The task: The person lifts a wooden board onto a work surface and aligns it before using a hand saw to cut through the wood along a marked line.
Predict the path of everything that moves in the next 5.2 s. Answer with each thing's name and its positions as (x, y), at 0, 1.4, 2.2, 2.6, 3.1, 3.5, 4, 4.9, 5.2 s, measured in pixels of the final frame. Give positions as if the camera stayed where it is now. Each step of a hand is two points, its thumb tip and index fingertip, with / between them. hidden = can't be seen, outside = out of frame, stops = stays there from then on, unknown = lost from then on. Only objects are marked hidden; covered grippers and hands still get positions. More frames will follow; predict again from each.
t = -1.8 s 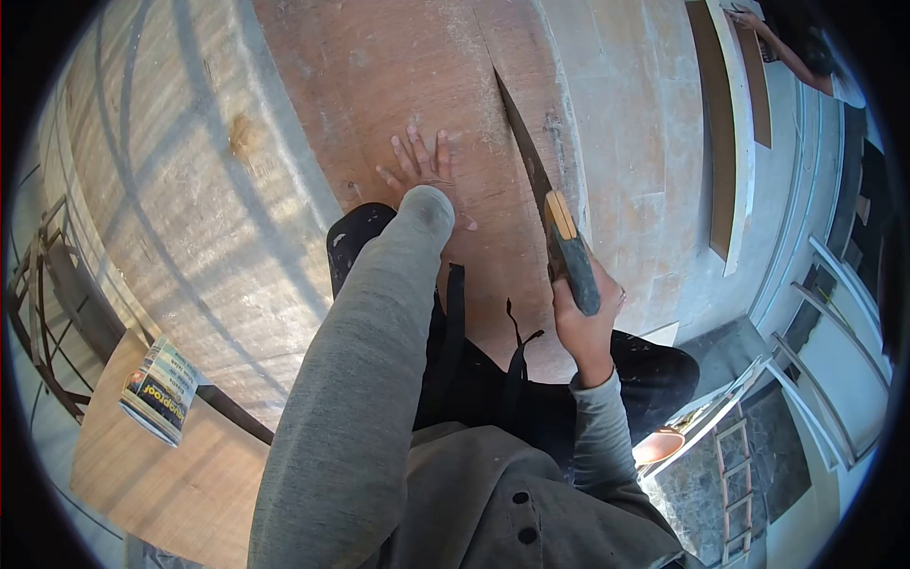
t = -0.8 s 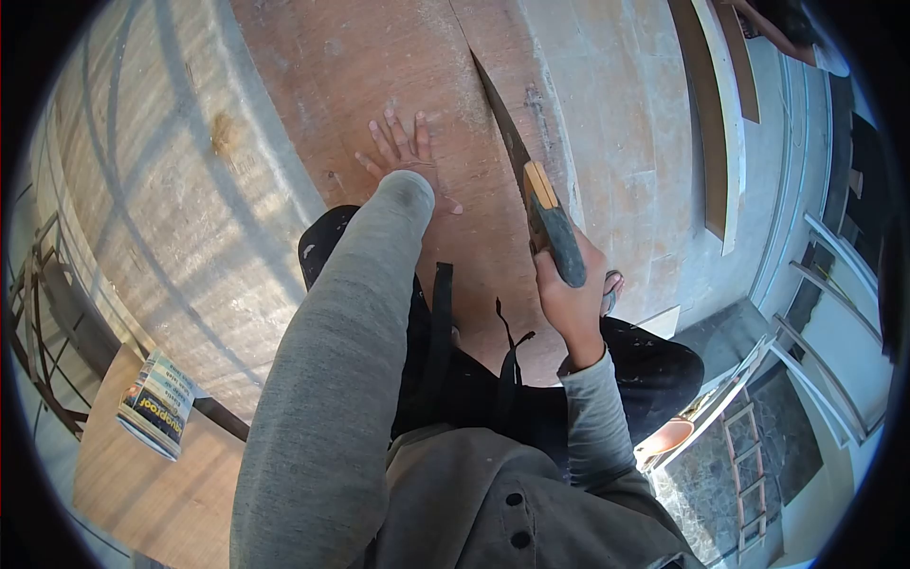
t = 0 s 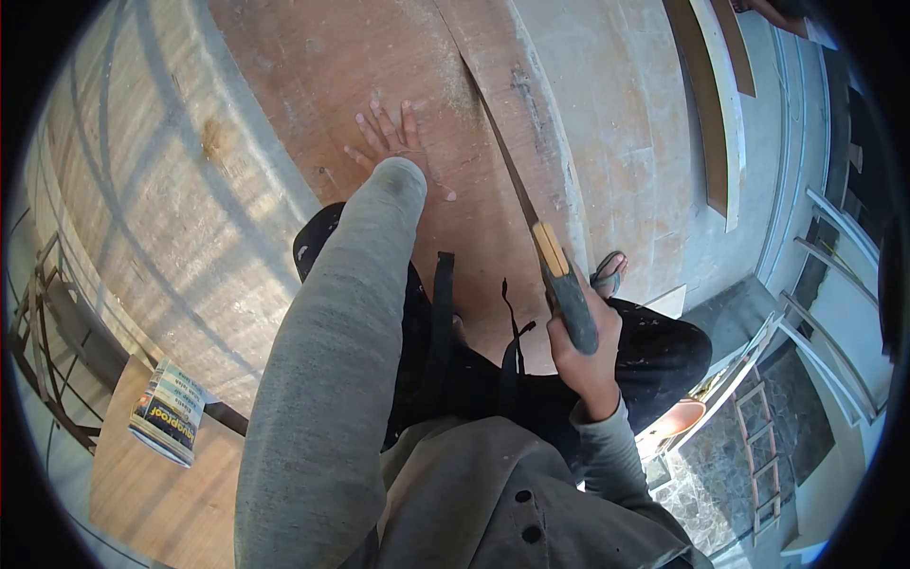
hand saw with black and orange handle: (532, 216) (553, 237) (557, 246) (560, 262) (523, 177) (508, 154) (522, 180) (545, 254) (538, 232)
right hand: (559, 327)/(561, 282) (583, 332)/(580, 299) (584, 349)/(588, 298) (584, 348)/(582, 309) (560, 269)/(552, 242) (541, 248)/(538, 215) (549, 271)/(548, 257) (563, 341)/(571, 293) (565, 315)/(562, 286)

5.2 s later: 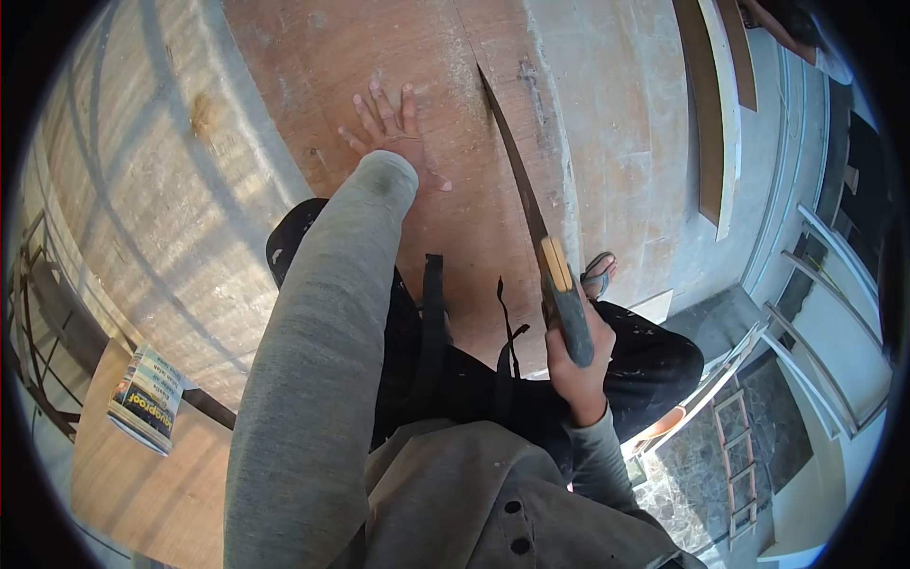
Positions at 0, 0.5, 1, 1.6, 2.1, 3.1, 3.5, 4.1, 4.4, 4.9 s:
hand saw with black and orange handle: (537, 229) (538, 229) (517, 145) (517, 143) (515, 148) (520, 151) (519, 148) (545, 249) (544, 258) (551, 255)
left hand: (442, 185)/(405, 87) (442, 184)/(404, 86) (443, 184)/(405, 85) (445, 184)/(402, 84) (462, 236)/(431, 138) (464, 235)/(436, 142) (465, 238)/(435, 148) unknown
right hand: (561, 316)/(559, 286) (563, 322)/(564, 276) (542, 230)/(532, 205) (539, 225)/(540, 202) (524, 236)/(534, 196) (552, 256)/(550, 210) (549, 244)/(544, 221) (570, 343)/(568, 298) (565, 339)/(567, 293) (571, 349)/(576, 301)

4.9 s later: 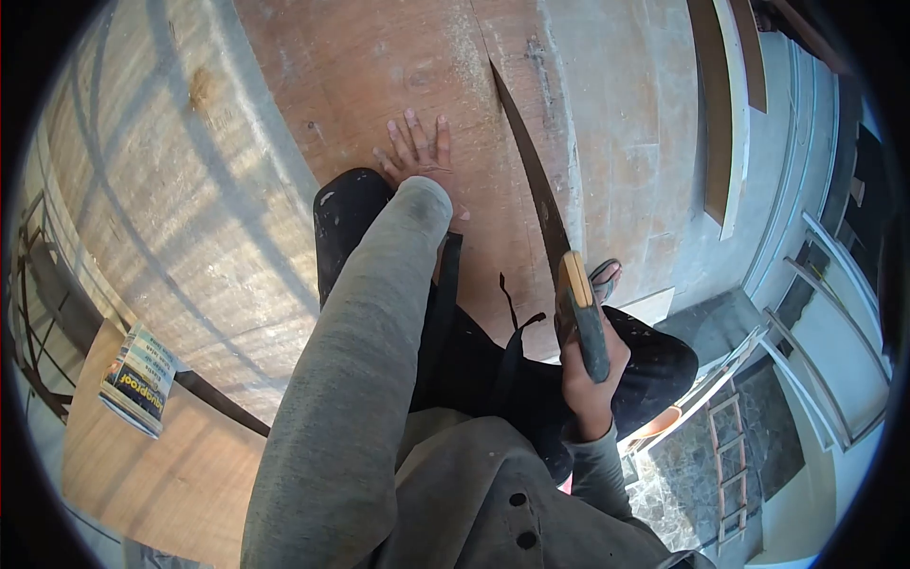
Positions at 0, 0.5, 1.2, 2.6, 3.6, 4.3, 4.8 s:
hand saw with black and orange handle: (555, 239) (526, 143) (542, 184) (550, 252) (541, 203) (527, 184) (548, 247)
right hand: (572, 338)/(579, 288) (560, 246)/(557, 199) (566, 283)/(569, 242) (567, 344)/(576, 294) (568, 302)/(565, 272) (550, 276)/(551, 278) (563, 340)/(568, 297)

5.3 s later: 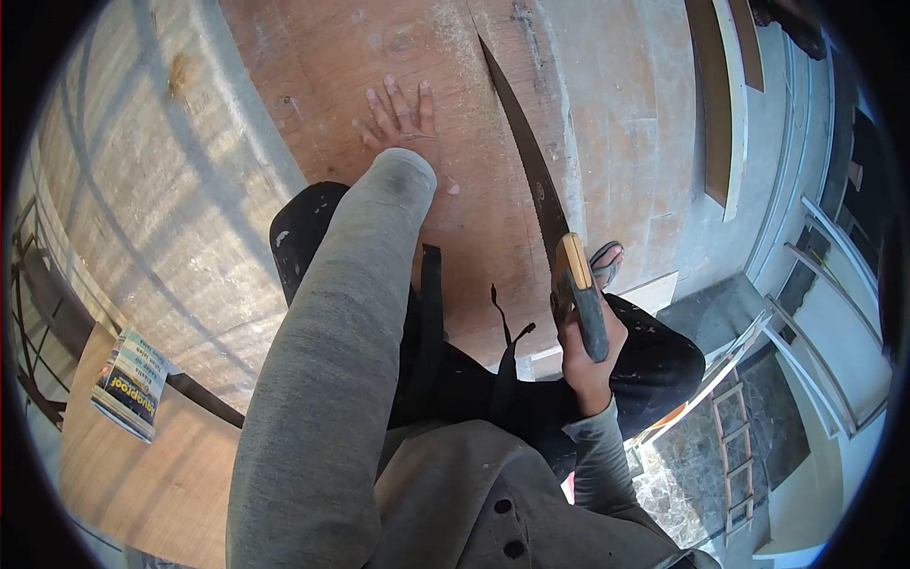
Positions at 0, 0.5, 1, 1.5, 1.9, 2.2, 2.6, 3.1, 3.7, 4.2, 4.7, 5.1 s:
hand saw with black and orange handle: (553, 225) (521, 132) (544, 207) (552, 270) (557, 253) (545, 207) (520, 129) (524, 134) (522, 143) (525, 120) (554, 209) (552, 214)
right hand: (571, 315)/(572, 278) (544, 238)/(544, 211) (562, 307)/(565, 269) (574, 332)/(577, 290) (575, 342)/(585, 292) (566, 303)/(569, 259) (539, 217)/(541, 183) (533, 225)/(549, 182) (534, 233)/(541, 226) (547, 211)/(560, 186) (590, 320)/(591, 264) (587, 329)/(584, 271)

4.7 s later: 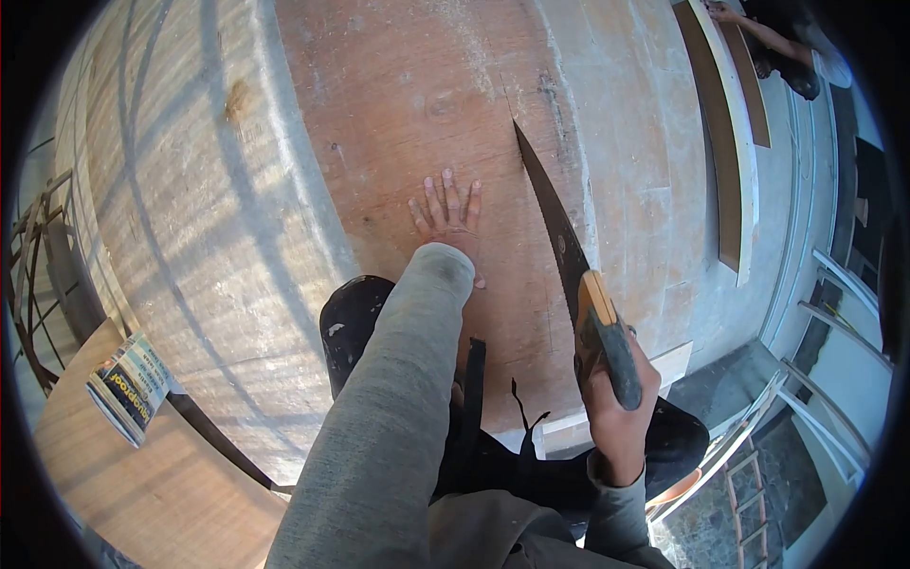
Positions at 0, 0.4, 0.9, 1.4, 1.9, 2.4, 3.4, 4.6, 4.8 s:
hand saw with black and orange handle: (572, 265) (569, 269) (538, 196) (561, 245) (574, 318) (571, 299) (590, 321) (563, 257) (556, 241)
right hand: (604, 370)/(605, 316) (601, 377)/(599, 323) (570, 297)/(571, 253) (581, 345)/(584, 300) (587, 405)/(598, 356) (587, 396)/(594, 349) (606, 420)/(614, 369) (586, 357)/(586, 316) (579, 336)/(579, 294)

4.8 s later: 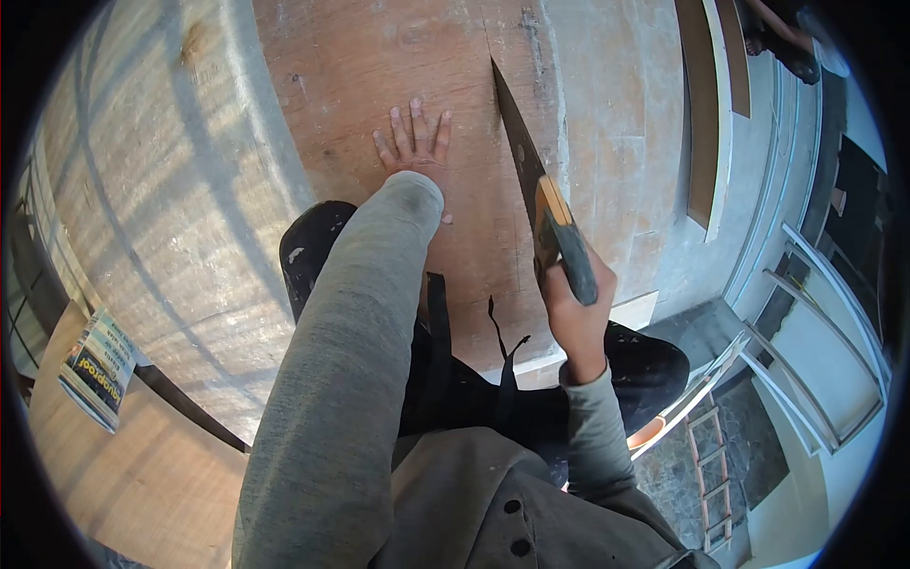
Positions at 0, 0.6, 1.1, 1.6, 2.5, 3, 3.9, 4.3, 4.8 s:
hand saw with black and orange handle: (532, 175) (551, 259) (540, 233) (520, 143) (532, 230) (540, 236) (528, 179) (525, 182) (533, 186)
right hand: (555, 273)/(554, 231) (569, 348)/(571, 309) (563, 323)/(566, 275) (537, 242)/(538, 202) (546, 309)/(549, 278) (554, 328)/(560, 284) (543, 248)/(540, 230) (539, 270)/(545, 235) (539, 264)/(551, 229)

